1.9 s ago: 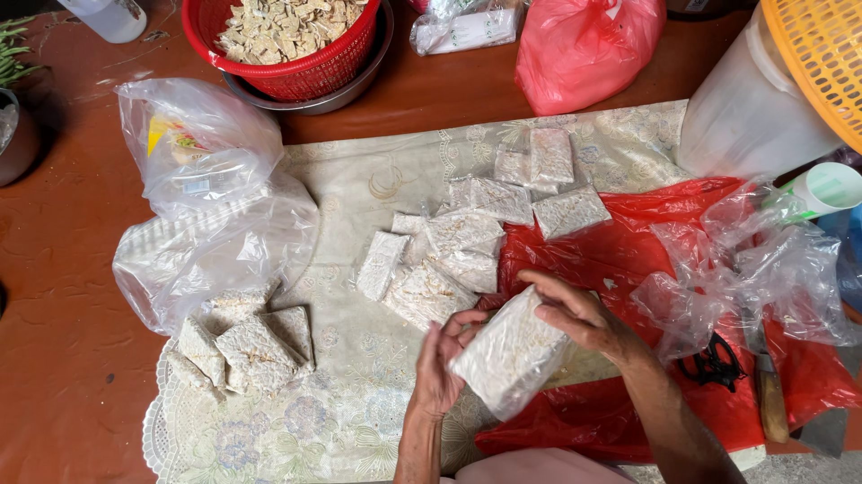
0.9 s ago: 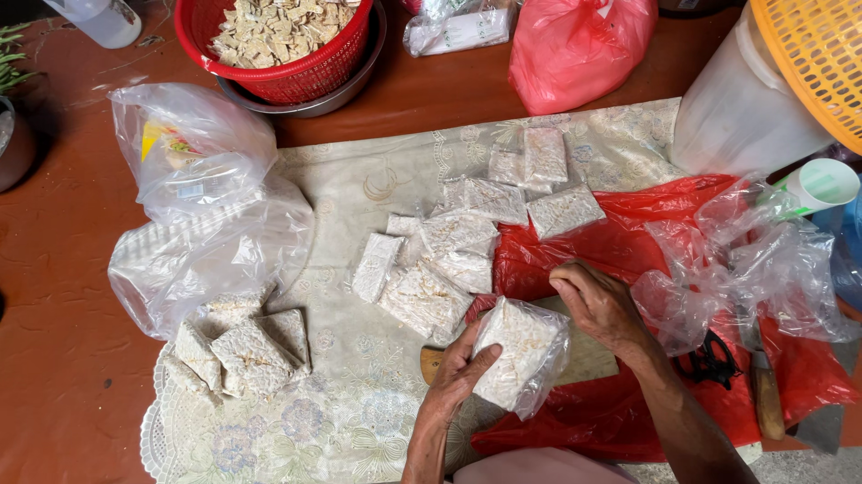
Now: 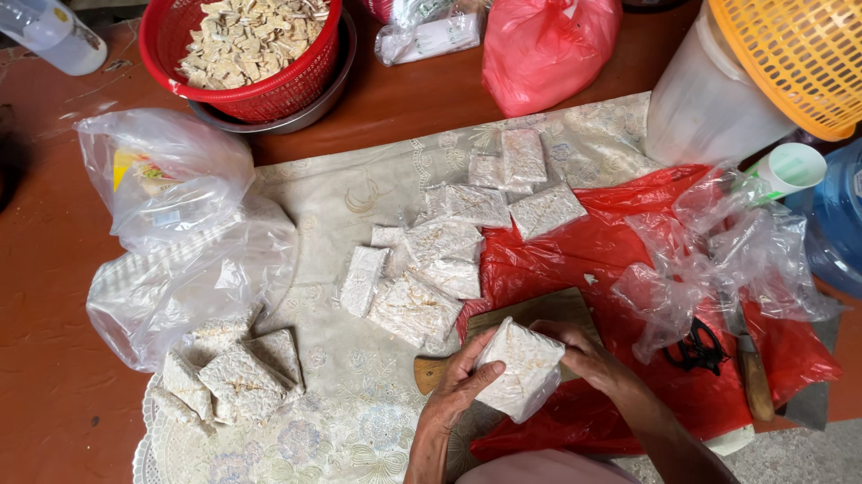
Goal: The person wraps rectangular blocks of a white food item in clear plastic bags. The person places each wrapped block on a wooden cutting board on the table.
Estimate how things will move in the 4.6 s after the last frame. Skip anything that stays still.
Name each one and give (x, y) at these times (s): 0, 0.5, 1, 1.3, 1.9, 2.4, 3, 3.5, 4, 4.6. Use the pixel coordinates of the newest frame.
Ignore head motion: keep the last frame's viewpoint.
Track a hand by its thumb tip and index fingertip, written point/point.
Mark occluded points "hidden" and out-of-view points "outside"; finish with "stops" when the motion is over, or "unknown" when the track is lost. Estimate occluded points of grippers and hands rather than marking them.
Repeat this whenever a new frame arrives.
white tempeh block: (519, 368) (528, 381) (539, 368) (517, 357) (505, 350) (493, 337) (498, 331) (453, 337) (338, 369) (181, 413)
clear plastic wrapper: (532, 376) (545, 392) (536, 384) (526, 357) (522, 344) (515, 326) (547, 295) (603, 255) (682, 246) hidden
left hand: (505, 366)/(504, 330) (516, 370)/(519, 339) (525, 368)/(528, 343) (504, 350)/(510, 324) (483, 346)/(488, 340) (468, 340)/(468, 333) (469, 337)/(472, 330) (421, 357)/(418, 338) unknown
right hand: (556, 346)/(525, 342) (547, 328)/(541, 334) (548, 337)/(537, 321) (517, 324)/(508, 333) (543, 326)/(542, 318) (529, 319)/(528, 318) (566, 271)/(562, 272) (666, 223)/(657, 232) (571, 240)/(574, 220) (531, 221)/(526, 192)

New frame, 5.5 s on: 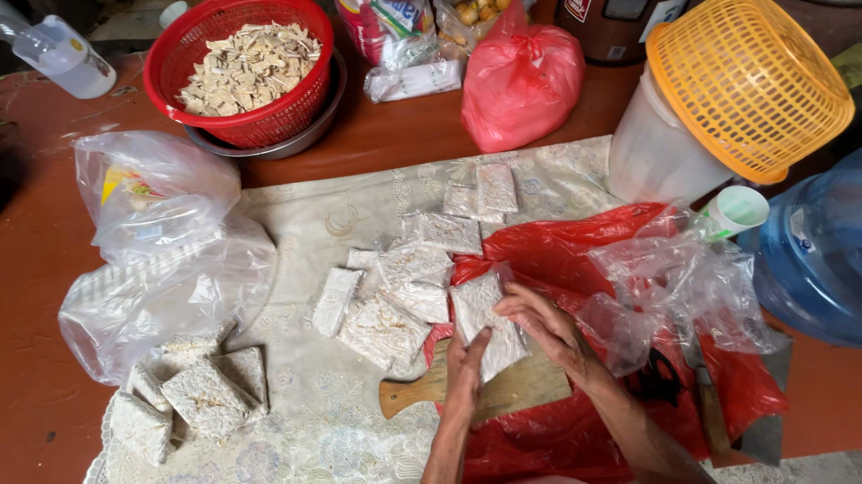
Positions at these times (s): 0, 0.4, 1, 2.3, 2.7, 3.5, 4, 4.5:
white tempeh block: (488, 323) (518, 363) (520, 371) (519, 376) (521, 366) (472, 371) (207, 418) (174, 427)
clear plastic wrapper: (490, 317) (540, 375) (543, 378) (530, 391) (536, 374) (538, 328) (732, 273) hidden
left hand: (493, 329)/(480, 300) (506, 353)/(504, 325) (513, 366)/(510, 332) (504, 376)/(503, 350) (507, 367)/(506, 348) (443, 381)/(450, 373) (221, 443)/(183, 438) (194, 400)/(137, 402)
right hand: (521, 314)/(511, 285) (526, 315)/(525, 305) (544, 320)/(529, 308) (552, 364)/(515, 349) (517, 342)/(512, 352) (578, 312)/(572, 306) (734, 240)/(728, 236) (521, 229)/(496, 196)

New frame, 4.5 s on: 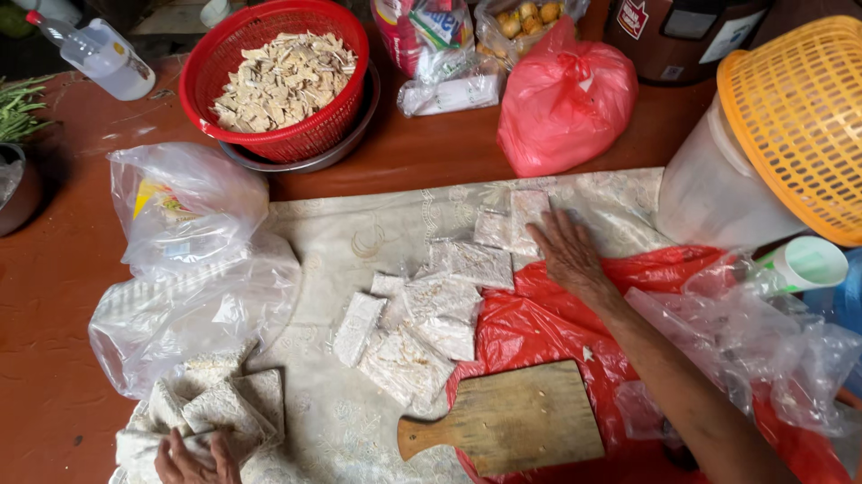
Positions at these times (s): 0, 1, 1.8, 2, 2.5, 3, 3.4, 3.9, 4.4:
white tempeh block: (529, 218) (504, 371) (532, 383) (506, 368) (536, 371) (538, 424) (531, 402) (552, 422) (549, 419)
clear plastic wrapper: (529, 218) (504, 371) (527, 383) (506, 368) (536, 353) (556, 447) (548, 414) (572, 417) (570, 432)
left hand: (213, 413)/(159, 412) (476, 359)/(485, 351) (497, 363)/(513, 352) (480, 359)/(496, 347) (457, 359)/(470, 343) (504, 395)/(523, 379) (513, 388)/(513, 364) (542, 413)/(538, 373) (538, 411)/(533, 369)
right hand: (553, 254)/(528, 218) (577, 405)/(563, 392) (538, 357)/(542, 347) (536, 405)/(531, 373) (574, 372)/(560, 353) (579, 410)/(551, 391) (553, 375)/(553, 355) (564, 333)/(562, 334) (556, 364)/(551, 362)

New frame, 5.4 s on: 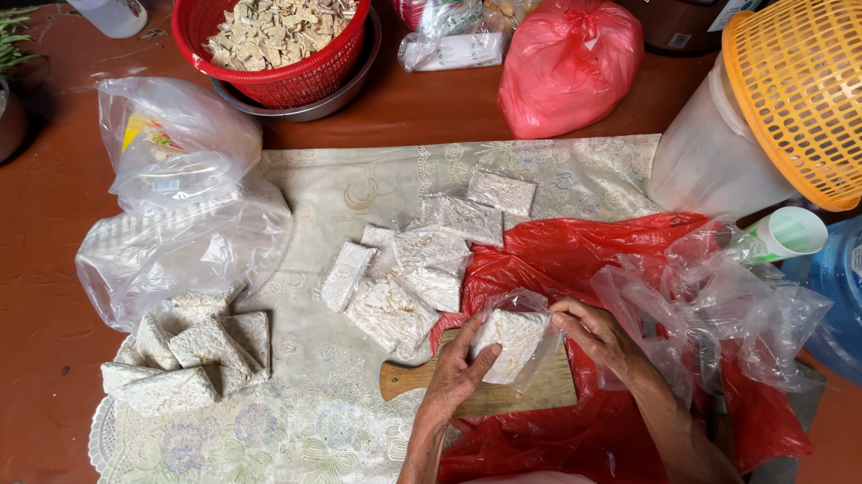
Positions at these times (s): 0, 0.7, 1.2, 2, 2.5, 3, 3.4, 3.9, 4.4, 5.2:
white tempeh block: (509, 346) (533, 359) (507, 360) (495, 377) (483, 378) (481, 374) (505, 367) (515, 372) stops
clear plastic wrapper: (523, 336) (539, 349) (507, 357) (507, 368) (494, 359) (499, 349) (518, 356) (527, 351) (528, 343) (522, 359)
left hand: (500, 348)/(490, 313) (519, 362)/(519, 342) (501, 344)/(492, 321) (462, 352)/(485, 342) (460, 365)/(473, 347) (470, 365)/(479, 348) (514, 383)/(505, 341) (521, 396)/(514, 345) (522, 398)/(517, 345) (514, 394)/(509, 346)
right hand: (558, 319)/(552, 322) (556, 321)/(539, 309) (507, 334)/(507, 325) (507, 333)/(503, 327) (520, 378)/(523, 371) (527, 356)/(520, 331) (514, 329)/(513, 324) (541, 335)/(533, 324) (526, 328)/(523, 328) (525, 345)/(525, 341)

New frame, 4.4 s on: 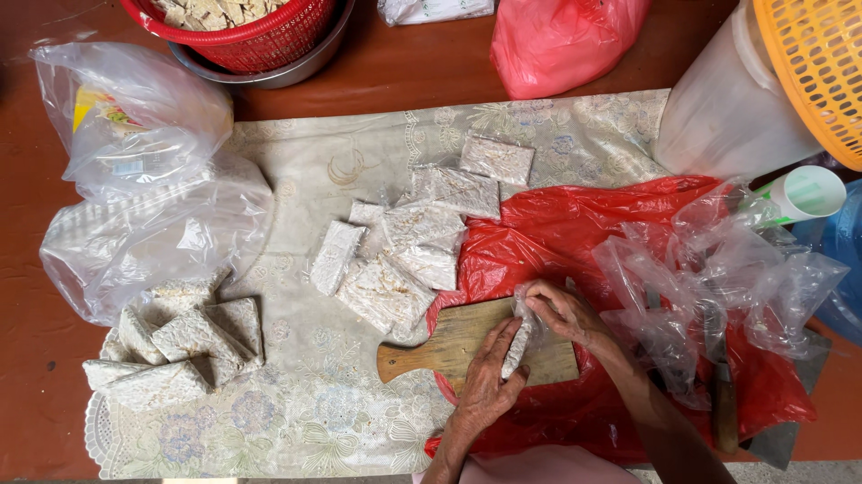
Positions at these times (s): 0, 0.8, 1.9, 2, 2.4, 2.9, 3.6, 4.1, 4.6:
white tempeh block: (516, 347) (513, 343) (513, 348) (503, 346) (449, 337) (455, 344) stops
small white tempeh piece: hidden hidden (570, 328) (576, 324) (553, 335) (534, 331) (517, 327) (515, 325) (488, 312)
clear plastic wrapper: (528, 316) (522, 332) (570, 325) (577, 319) (555, 323) (543, 318) (538, 313) (538, 322) (569, 306)
left hand: (522, 371)/(517, 319) (515, 368)/(509, 320) (521, 344)/(517, 319) (513, 340)/(507, 317) (512, 353)/(500, 308) (541, 352)/(529, 309) (504, 333)/(509, 313) (493, 315)/(510, 304) (469, 307)/(488, 301)
right hand: (525, 300)/(522, 299) (525, 317)/(525, 313) (573, 278)/(566, 280) (581, 271)/(573, 271) (566, 280)/(561, 277) (555, 301)/(554, 264) (547, 302)/(556, 262) (556, 308)/(558, 269) (616, 306)/(625, 261)

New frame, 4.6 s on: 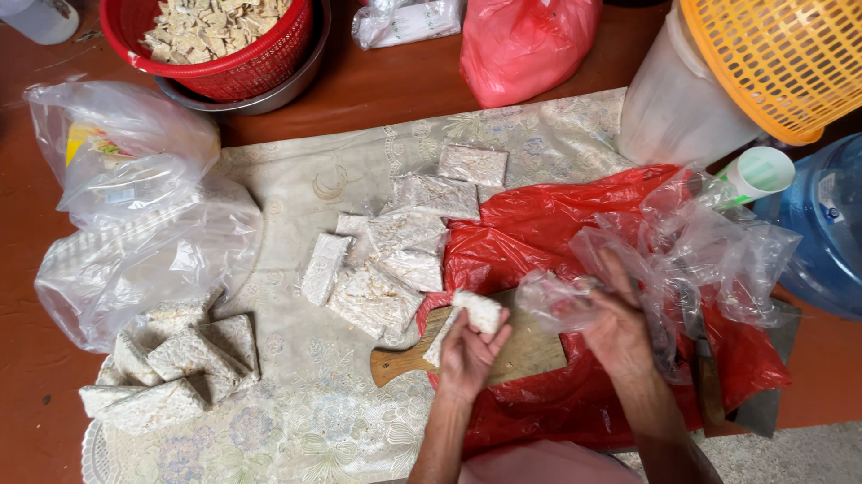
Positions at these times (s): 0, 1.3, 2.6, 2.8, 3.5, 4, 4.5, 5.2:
white tempeh block: (439, 344) (469, 347) (485, 326) stops
small white tempeh piece: (478, 312) (503, 313) (525, 301) stops
white tempeh block in plastic: (376, 298) (376, 298) (389, 294) (389, 301) (417, 340) (446, 365) (465, 355) (434, 377)
clear plastic wrapper: (555, 300) (591, 286) hidden hidden hidden hidden hidden hidden
left hand: (461, 310)/(478, 303) (471, 340)/(469, 315) (391, 289)/(381, 288) (397, 290)/(378, 274) (426, 336)/(425, 317) (443, 353)/(448, 323) (460, 341)/(460, 322) (419, 373)/(430, 364)
right hand: (599, 295)/(604, 251) (525, 317)/(515, 289) (419, 293)/(417, 266) (410, 308)/(407, 280) (447, 294)/(450, 295) (472, 341)/(460, 316) (484, 326)/(478, 327) (469, 326)/(471, 325)

